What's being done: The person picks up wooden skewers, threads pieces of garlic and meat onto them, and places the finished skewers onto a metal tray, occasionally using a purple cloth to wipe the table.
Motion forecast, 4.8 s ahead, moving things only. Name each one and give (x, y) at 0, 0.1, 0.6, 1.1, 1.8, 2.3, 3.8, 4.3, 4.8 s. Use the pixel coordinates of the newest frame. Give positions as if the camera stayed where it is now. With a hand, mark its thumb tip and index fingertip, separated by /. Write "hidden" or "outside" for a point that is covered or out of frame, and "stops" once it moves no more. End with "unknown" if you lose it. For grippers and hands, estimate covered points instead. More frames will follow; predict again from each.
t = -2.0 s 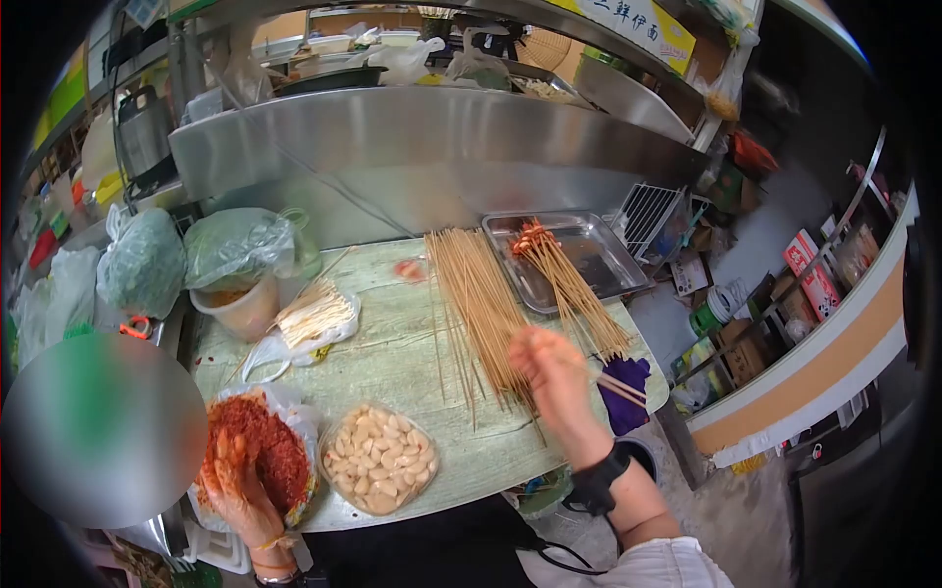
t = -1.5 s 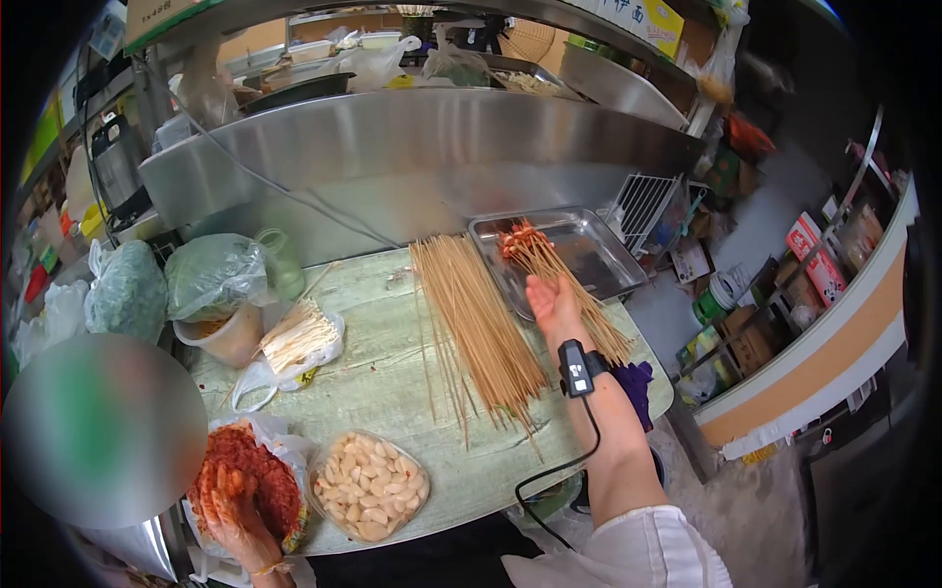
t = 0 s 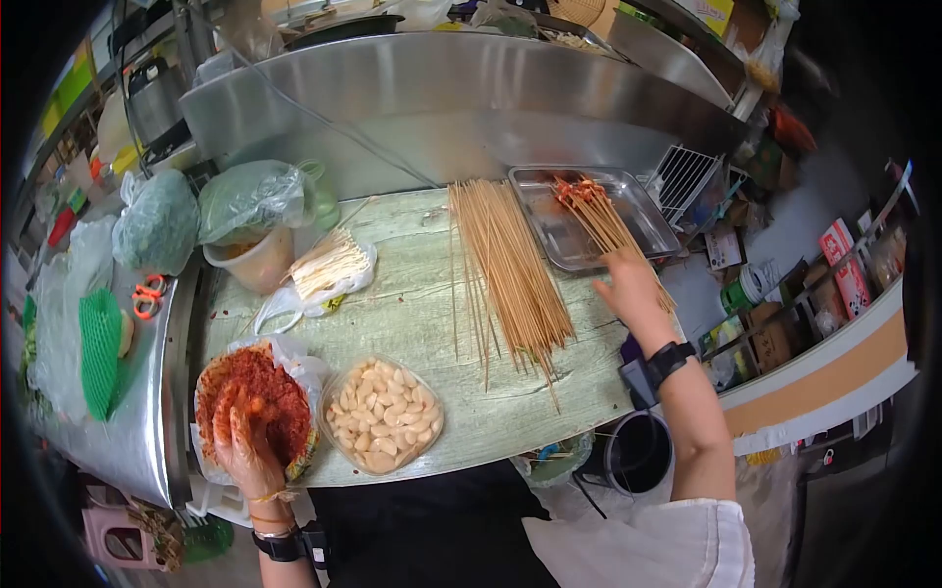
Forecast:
pair of wooden skewers: hidden hidden (530, 279) (548, 300) (531, 392) (519, 384) (500, 406) (502, 386) (471, 329)
piece of red marinated meat: hidden hidden hidden hidden hidden hidden (226, 418) (242, 414) (262, 415)
left hand: (234, 414)/(231, 390) (237, 416)/(229, 393) (237, 417)/(233, 395) (242, 414)/(237, 393) (217, 413)/(214, 405) (248, 372)/(236, 370) (216, 411)/(224, 400) (247, 412)/(247, 402) (262, 414)/(264, 405)
right hand: (608, 277)/(609, 252) (547, 286)/(553, 278) (522, 278)/(532, 280) (543, 266)/(542, 269) (492, 357)/(461, 359) (505, 362)/(478, 382) (481, 382)/(457, 403) (446, 368)/(429, 381) (395, 333)/(393, 353)

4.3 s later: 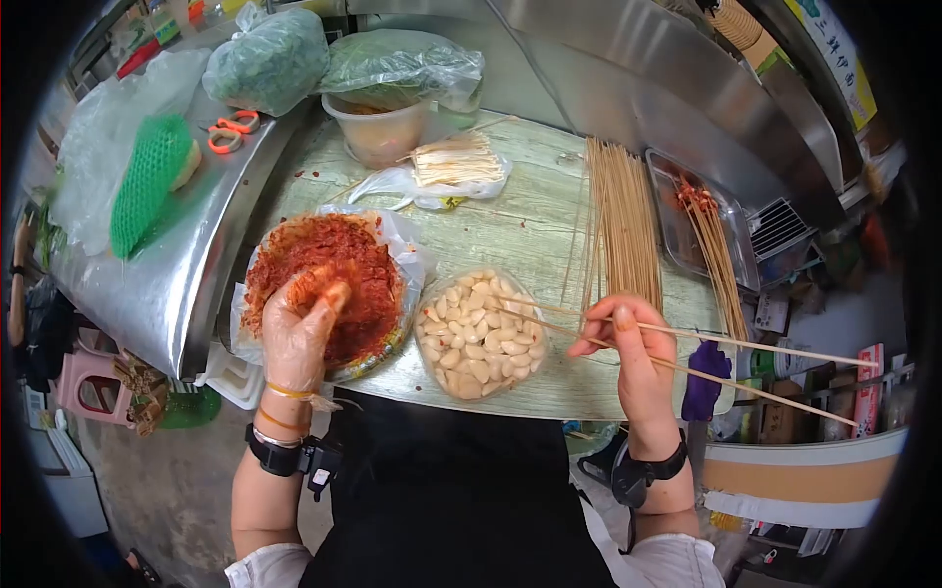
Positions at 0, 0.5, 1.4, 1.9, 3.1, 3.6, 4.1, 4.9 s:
pair of wooden skewers: (670, 347) (656, 281) (552, 401) (561, 406) (582, 435) (523, 444) (521, 429) (726, 265)
piece of red marinated meat: (327, 288) (350, 296) (393, 316) (383, 307) (388, 320) (347, 300) (360, 300) (716, 201)
peeled garlic clove: hidden hidden (386, 310) (368, 294) hidden (347, 280) (361, 282) hidden
left hand: (336, 287)/(338, 275) (351, 295)/(356, 285) (351, 305)/(391, 285) (359, 304)/(375, 282) (372, 313)/(389, 295) (333, 293)/(335, 275) (342, 294)/(347, 273) (314, 281)/(310, 255)
right hand: (624, 310)/(590, 318) (575, 255)/(552, 275) (541, 399)/(512, 380) (559, 428)/(530, 396) (504, 393)/(487, 377) (420, 374)/(414, 360) (405, 345)/(397, 324) (738, 253)/(733, 244)

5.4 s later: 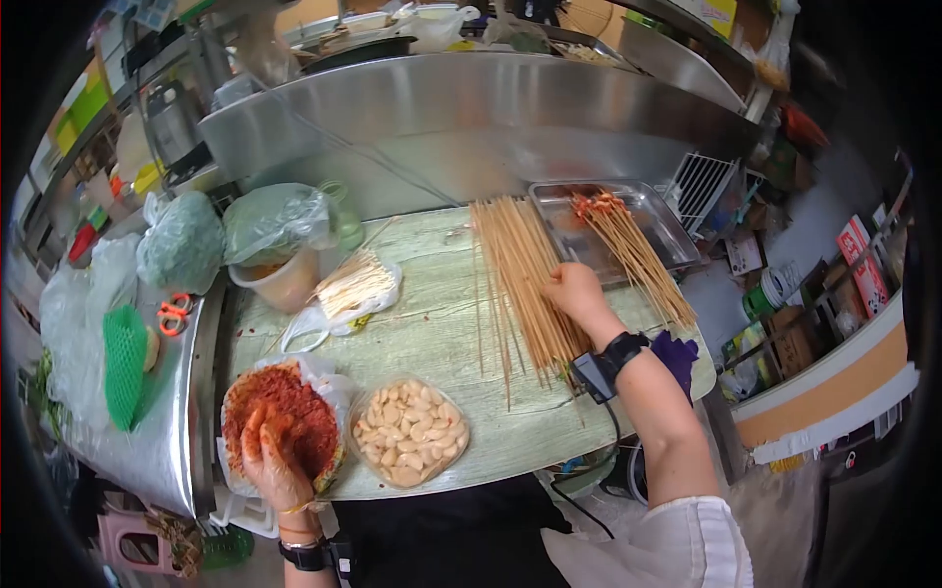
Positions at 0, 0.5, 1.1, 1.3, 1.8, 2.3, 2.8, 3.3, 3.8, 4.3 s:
pair of wooden skewers: hidden (561, 283) (594, 234) (609, 279) (558, 380) (560, 398) (551, 408) (558, 414) (550, 415) (541, 419)
left hand: (264, 428)/(260, 408) (272, 432)/(266, 412) (274, 431)/(268, 414) (274, 429)/(268, 409) (227, 441)/(226, 425) (310, 445)/(297, 432) (289, 428)/(282, 428) (313, 437)/(306, 433) (311, 440)/(303, 436) (267, 425)/(262, 425)
right hand: (542, 288)/(555, 283) (556, 285)/(565, 294) (607, 230)/(605, 234) (613, 283)/(613, 273) (578, 352)/(548, 364) (569, 370)/(545, 386) (569, 378)/(542, 397) (563, 385)/(537, 407) (550, 391)/(527, 411) (542, 394)/(519, 414)

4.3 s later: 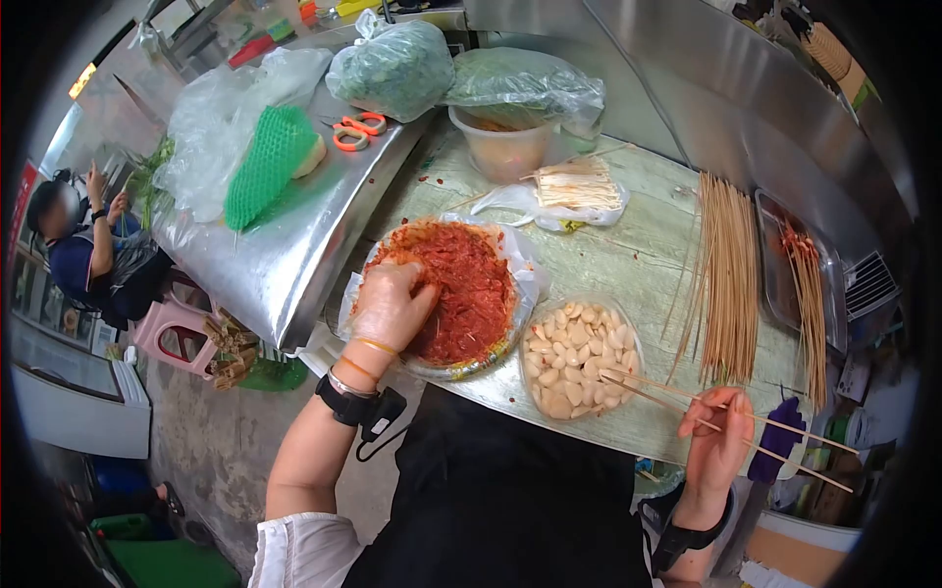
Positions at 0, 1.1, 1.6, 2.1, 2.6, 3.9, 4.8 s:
pair of wooden skewers: (729, 419) (660, 373) (753, 412) (740, 384) (713, 346) (592, 444) (545, 445)
piece of red marinated meat: (419, 282) (426, 268) (456, 298) (462, 315) (468, 309) (471, 312) (448, 308)
left hand: (434, 284)/(426, 282) (433, 268)/(444, 254) (475, 311)/(470, 279) (477, 316)/(487, 312) (474, 320)/(480, 300) (447, 316)/(463, 293) (436, 313)/(454, 294)
right hand: (743, 396)/(712, 404) (733, 383)/(702, 378) (745, 378)/(712, 377) (686, 342)/(655, 352) (718, 313)/(677, 329) (549, 401)/(534, 385) (494, 410)/(494, 382)

